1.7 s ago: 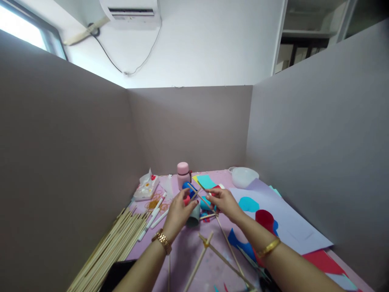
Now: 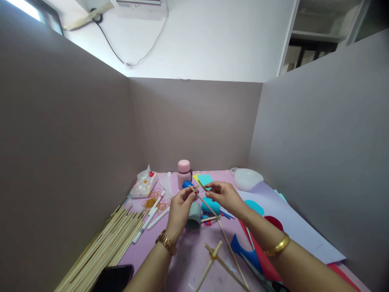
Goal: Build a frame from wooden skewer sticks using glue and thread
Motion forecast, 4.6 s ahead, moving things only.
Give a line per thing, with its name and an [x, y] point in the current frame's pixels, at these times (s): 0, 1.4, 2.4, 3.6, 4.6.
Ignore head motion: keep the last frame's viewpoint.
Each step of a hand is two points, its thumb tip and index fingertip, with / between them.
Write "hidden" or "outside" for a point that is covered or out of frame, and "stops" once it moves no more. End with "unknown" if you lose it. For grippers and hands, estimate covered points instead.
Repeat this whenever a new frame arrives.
right hand: [206, 194]/[203, 189] [198, 191]/[200, 192] [197, 200]/[194, 193] [199, 193]/[196, 190] [186, 201]/[187, 183]

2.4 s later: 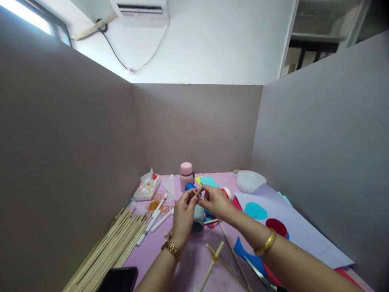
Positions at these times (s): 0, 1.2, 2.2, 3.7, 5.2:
right hand: [200, 202]/[197, 195] [203, 195]/[199, 193] [189, 203]/[190, 185] [193, 207]/[198, 185] [186, 205]/[189, 185]

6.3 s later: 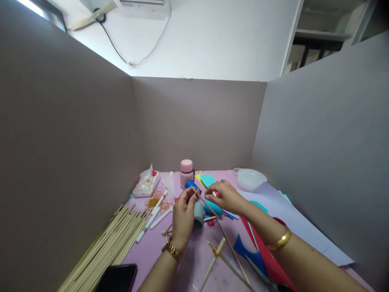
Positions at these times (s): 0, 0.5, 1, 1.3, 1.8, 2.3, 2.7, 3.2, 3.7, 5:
left hand: [196, 194]/[197, 191] [197, 195]/[198, 191] [198, 195]/[199, 191] [197, 195]/[199, 190] [194, 198]/[197, 191] [193, 201]/[198, 191] [196, 195]/[196, 189] [196, 194]/[197, 189] [186, 196]/[186, 192] outside
right hand: [203, 198]/[204, 200] [209, 192]/[203, 192] [209, 188]/[198, 188] [201, 187]/[196, 189] [186, 198]/[192, 193] [188, 201]/[194, 197] [202, 195]/[200, 196] [208, 205]/[205, 200] [217, 204]/[217, 201] [256, 267]/[249, 269]

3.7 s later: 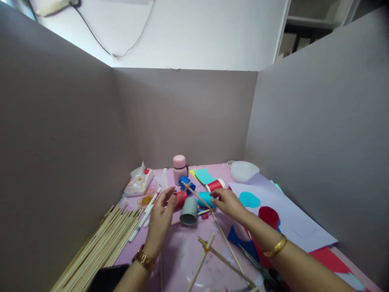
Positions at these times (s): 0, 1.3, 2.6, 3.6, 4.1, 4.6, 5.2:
wooden stick frame: [199, 243] [199, 243] [199, 243] [199, 243] [199, 254] [198, 256] [211, 259]
yellow rubber band: [187, 187] [187, 187] [187, 187] [187, 187] [188, 185] [187, 185] [198, 187]
left hand: [175, 194]/[176, 189] outside [159, 260]/[156, 253] [167, 197]/[167, 196] [172, 202]/[171, 205] [175, 209]/[175, 213] [171, 232]/[166, 237]
right hand: [209, 199]/[209, 196] [246, 258]/[241, 259] [226, 232]/[225, 229] unknown

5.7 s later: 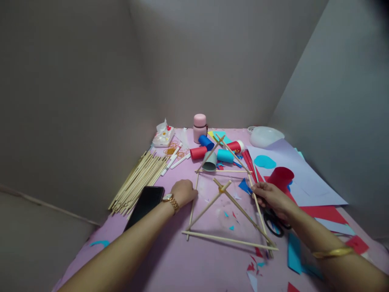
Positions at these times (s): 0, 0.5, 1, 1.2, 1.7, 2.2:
wooden stick frame: [223, 195] [229, 201] [232, 205] [225, 209] [206, 208] [207, 211]
yellow rubber band: [220, 141] [235, 141] [237, 143] [231, 144] [209, 147] [210, 152]
left hand: [196, 192]/[192, 190] [200, 193]/[195, 194] [202, 200]/[197, 205] [194, 199]/[189, 208] [178, 196]/[176, 205] [180, 198]/[177, 208]
right hand: [248, 188]/[254, 193] [252, 192]/[259, 198] [254, 197]/[260, 203] [247, 196]/[252, 203] unknown

